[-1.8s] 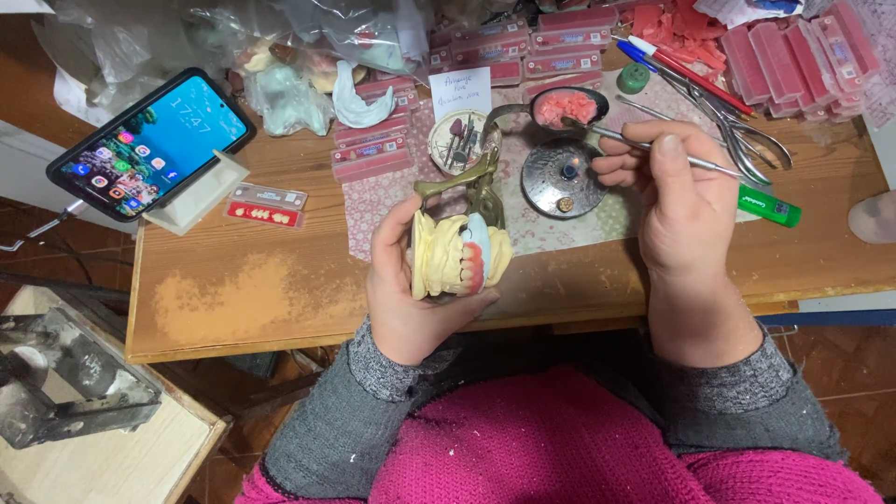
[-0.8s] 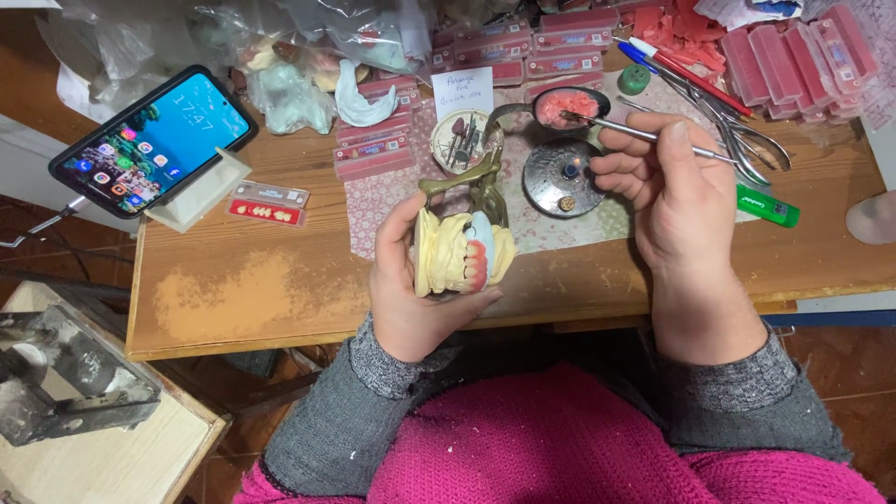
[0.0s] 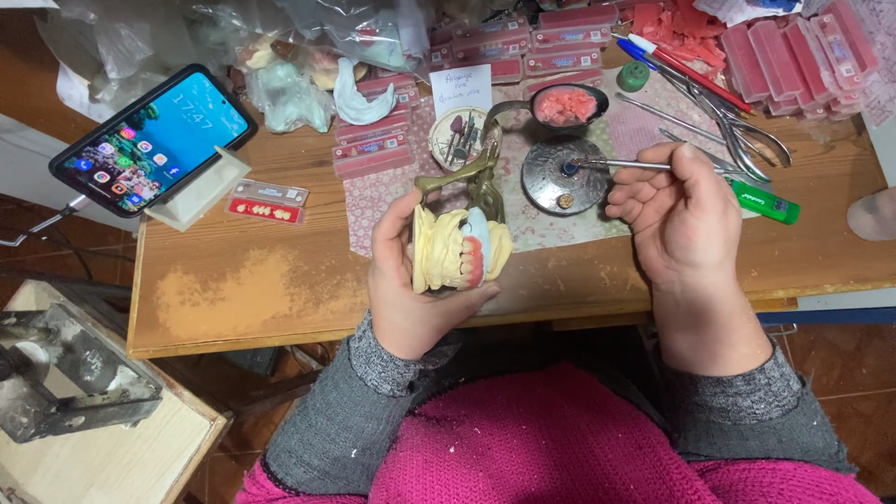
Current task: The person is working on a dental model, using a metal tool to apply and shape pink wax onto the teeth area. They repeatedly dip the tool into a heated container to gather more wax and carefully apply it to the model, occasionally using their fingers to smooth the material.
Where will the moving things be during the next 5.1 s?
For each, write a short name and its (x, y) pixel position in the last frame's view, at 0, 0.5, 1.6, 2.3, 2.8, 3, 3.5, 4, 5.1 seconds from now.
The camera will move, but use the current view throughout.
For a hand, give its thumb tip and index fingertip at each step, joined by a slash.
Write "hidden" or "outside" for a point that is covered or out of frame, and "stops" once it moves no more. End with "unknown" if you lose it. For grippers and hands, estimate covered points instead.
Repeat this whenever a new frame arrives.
metal wax spatula: (658, 167) (609, 226) (573, 279) (559, 318) (553, 326) (545, 326) (530, 325) (543, 318) (653, 182)
right hand: (690, 149)/(650, 155) (661, 212)/(617, 227) (583, 279)/(553, 275) (554, 327)/(539, 296) (536, 335)/(527, 302) (524, 325)/(516, 295) (513, 317)/(499, 297) (531, 308)/(517, 288) (677, 168)/(641, 175)

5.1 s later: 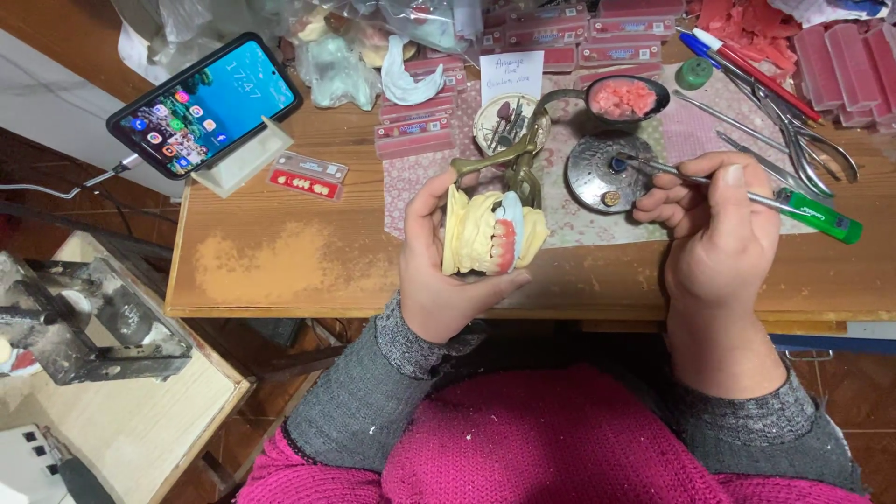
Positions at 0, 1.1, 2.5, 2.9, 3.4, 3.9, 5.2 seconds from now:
metal wax spatula: (707, 183) (608, 302) (575, 338) (576, 336) (579, 337) (717, 218) (707, 193)
right hand: (736, 171)/(693, 176) (605, 314)/(574, 271) (541, 373)/(547, 302) (541, 372)/(546, 301) (541, 364)/(549, 301) (723, 208)/(683, 209) (724, 188)/(689, 191)

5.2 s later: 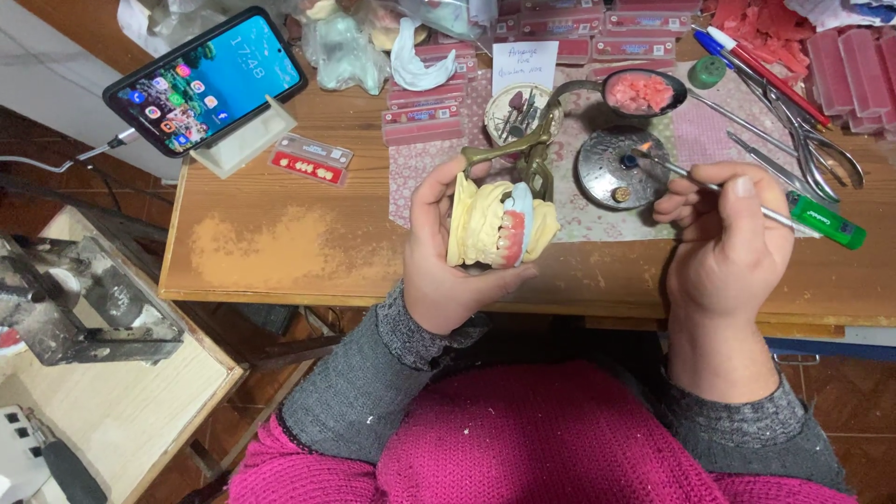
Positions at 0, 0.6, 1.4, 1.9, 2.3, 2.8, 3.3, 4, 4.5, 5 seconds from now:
dental model on brass articulator: (501, 216) (502, 219) (502, 220) (504, 220) (501, 220) (497, 218) (492, 220) (569, 240) (555, 278) (553, 286)
metal wax spatula: (724, 193) (609, 253) (620, 266) (625, 262) (761, 161) (742, 165) (621, 249) (679, 193) (653, 213) (645, 211)
left hand: (531, 275)/(462, 161) (535, 278)/(466, 162) (537, 279)/(467, 162) (537, 280)/(467, 163) (532, 278)/(466, 167) (527, 273)/(457, 166) (526, 272)/(448, 166) (577, 353)/(504, 258) (514, 288)/(492, 190) (488, 309)/(497, 222)
right hand: (742, 189)/(705, 191) (649, 254)/(610, 258) (651, 272)/(611, 269) (655, 272)/(614, 268) (779, 167)/(746, 163) (738, 158)/(716, 163) (587, 256)/(608, 242) (570, 303)/(664, 235) (573, 339)/(644, 261) (572, 345)/(641, 254)

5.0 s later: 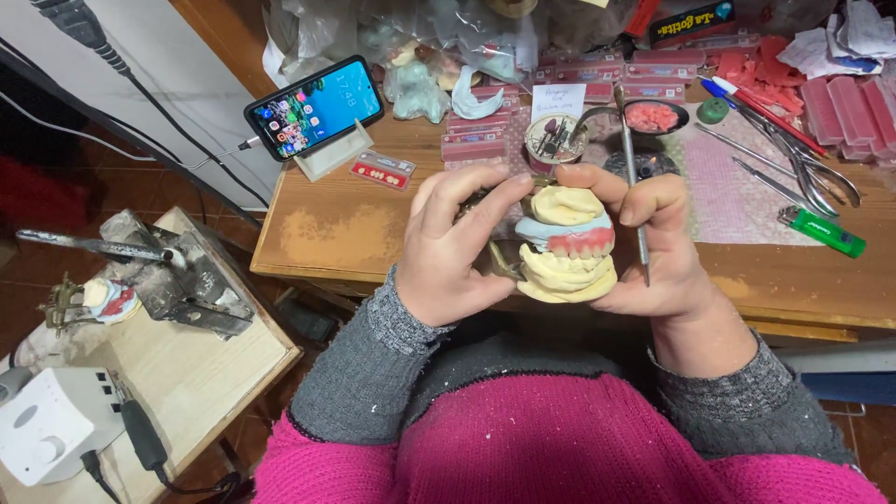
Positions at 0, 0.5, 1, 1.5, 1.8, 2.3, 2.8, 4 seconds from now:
dental model on brass articulator: (563, 244) (557, 242) (558, 242) (559, 242) (560, 243) (556, 244) (550, 254) (509, 238)
metal wax spatula: (633, 185) (640, 191) (650, 194) (650, 195) (650, 198) (645, 202) (642, 219) (586, 216)
left hand: (510, 271)/(523, 184) (517, 251)/(528, 173) (537, 240)/(535, 165) (540, 243)/(539, 166) (533, 246)/(537, 168) (546, 245)/(536, 168) (562, 257)/(544, 175) (514, 215)/(503, 166)
right hand: (577, 298)/(630, 216) (573, 298)/(631, 227) (555, 297)/(630, 235) (553, 292)/(631, 235) (552, 295)/(632, 237) (549, 296)/(627, 243) (540, 305)/(622, 258) (517, 309)/(571, 244)

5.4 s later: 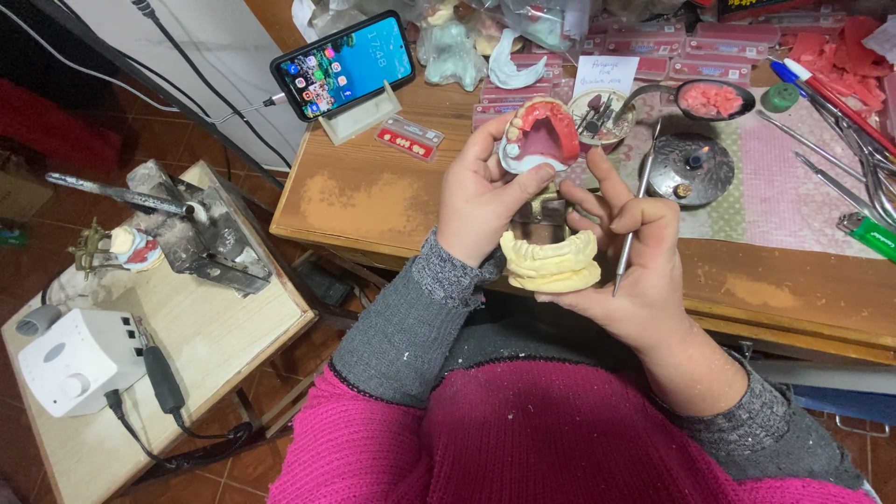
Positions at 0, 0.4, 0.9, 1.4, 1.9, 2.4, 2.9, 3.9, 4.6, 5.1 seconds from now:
dental model on brass articulator: (546, 207) (564, 222) (587, 204) (584, 166) (554, 91) (553, 88) (558, 96) (606, 192) (621, 178) (618, 177)
metal wax spatula: (637, 206) (648, 201) (685, 171) (682, 137) (636, 95) (635, 94) (642, 107) (721, 155) (738, 152) (734, 151)
left hand: (545, 171)/(528, 116) (559, 209)/(551, 142) (592, 175)/(598, 130) (591, 135)/(603, 80) (554, 53)/outside (554, 49)/outside (561, 64)/outside (610, 183)/(613, 113) (621, 207)/(594, 106) (617, 202)/(590, 106)
right hand: (549, 291)/(618, 224) (563, 290)/(636, 219) (575, 260)/(662, 208) (574, 213)/(663, 178) (533, 183)/(616, 122) (530, 180)/(613, 122) (534, 193)/(619, 137) (573, 290)/(687, 195) (607, 268)/(714, 159) (597, 269)/(708, 169)

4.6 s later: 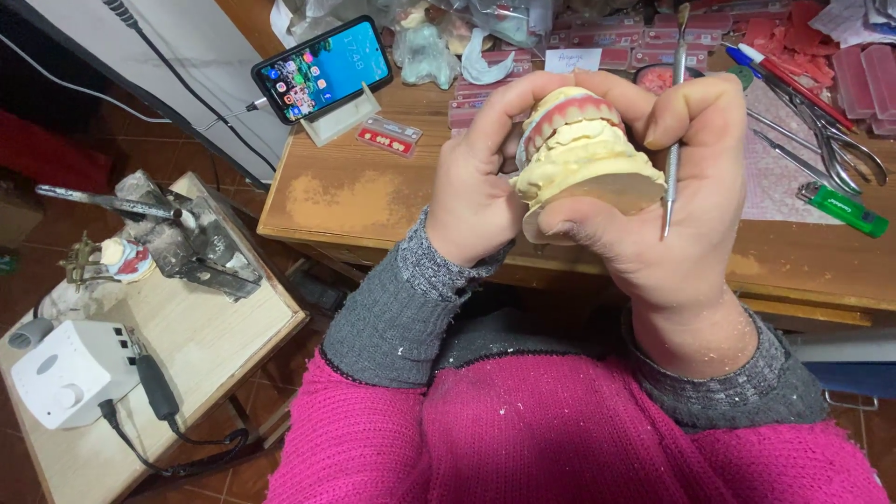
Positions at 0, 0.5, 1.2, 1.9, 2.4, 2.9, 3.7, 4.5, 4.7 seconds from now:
dental model on brass articulator: (581, 157) (578, 157) (559, 224) (547, 227) (524, 234) (515, 229) (514, 221) stops
metal wax spatula: (676, 122) (673, 121) (677, 156) (620, 207) (580, 197) (553, 146) (572, 115) (566, 121) (566, 121)
left hand: (587, 189)/(555, 93) (584, 184)/(551, 93) (558, 187)/(553, 138) (543, 208)/(542, 178) (521, 219)/(519, 175) (521, 206)/(506, 145) (525, 198)/(510, 140) stops
right hand: (563, 236)/(661, 132) (555, 238)/(656, 142) (525, 309)/(634, 211) (534, 303)/(608, 231) (528, 295)/(567, 216) (508, 220)/(527, 133) (520, 157)/(557, 136) (521, 154)/(547, 141) (523, 155)/(545, 140)

